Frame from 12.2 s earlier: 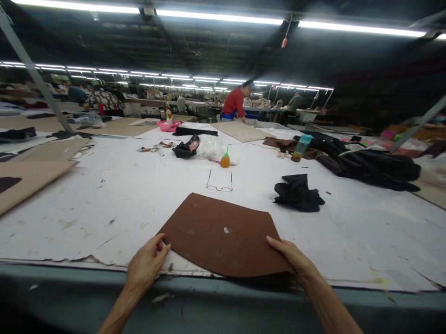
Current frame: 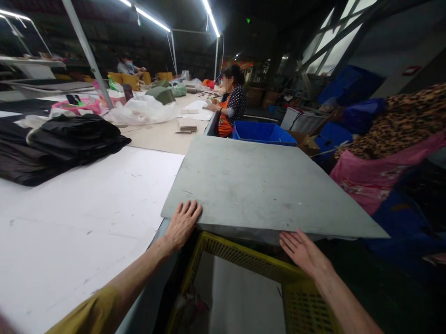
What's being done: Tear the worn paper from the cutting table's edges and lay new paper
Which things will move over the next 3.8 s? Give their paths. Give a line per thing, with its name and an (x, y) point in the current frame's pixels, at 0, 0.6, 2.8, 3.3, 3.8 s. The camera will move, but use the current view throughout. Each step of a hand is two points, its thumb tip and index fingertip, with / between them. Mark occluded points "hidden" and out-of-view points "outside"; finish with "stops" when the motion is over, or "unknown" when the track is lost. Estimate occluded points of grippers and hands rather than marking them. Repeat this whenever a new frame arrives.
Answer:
grey-green board: (258, 184) (267, 169) hidden hidden (222, 166)
left hand: (192, 222)/(202, 208) (191, 212)/(204, 197) unknown
right hand: (294, 233)/(292, 233) (302, 203)/(305, 203) unknown

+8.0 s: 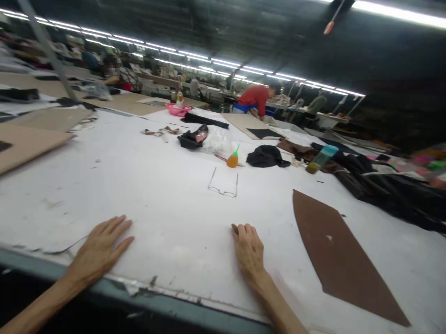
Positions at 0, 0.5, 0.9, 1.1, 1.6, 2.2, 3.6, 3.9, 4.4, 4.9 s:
small brown rubber block: (235, 228) (201, 247) (189, 260) (192, 257) (112, 245) (106, 238) (124, 201) (133, 221) (134, 225) (130, 230)
left hand: (129, 237)/(131, 222) (100, 231)/(105, 224) (71, 224)/(62, 212) stops
right hand: (236, 231)/(236, 234) (202, 249)/(203, 247) (188, 268)/(192, 268) (189, 265)/(196, 271) (122, 242)/(121, 246) (110, 244)/(111, 247) (125, 208)/(131, 210) (130, 223)/(135, 227) (132, 227)/(137, 230) (129, 234)/(135, 236)

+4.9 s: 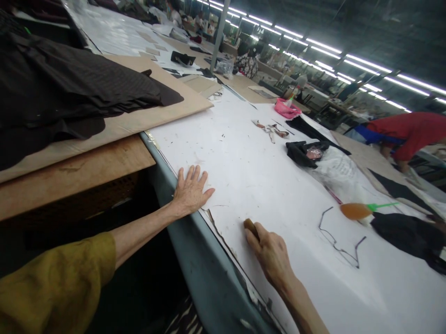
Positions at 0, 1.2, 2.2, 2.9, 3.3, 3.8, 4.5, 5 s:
small brown rubber block: (249, 226) (252, 209) (250, 198) (255, 215) (251, 202) (249, 196) (261, 191) (253, 203)
right hand: (248, 230)/(253, 236) (254, 214)/(252, 205) (252, 207)/(252, 202) (257, 221)/(255, 211) (253, 211)/(252, 204) (249, 199)/(248, 199) (260, 194)/(256, 192) (262, 208)/(252, 208)

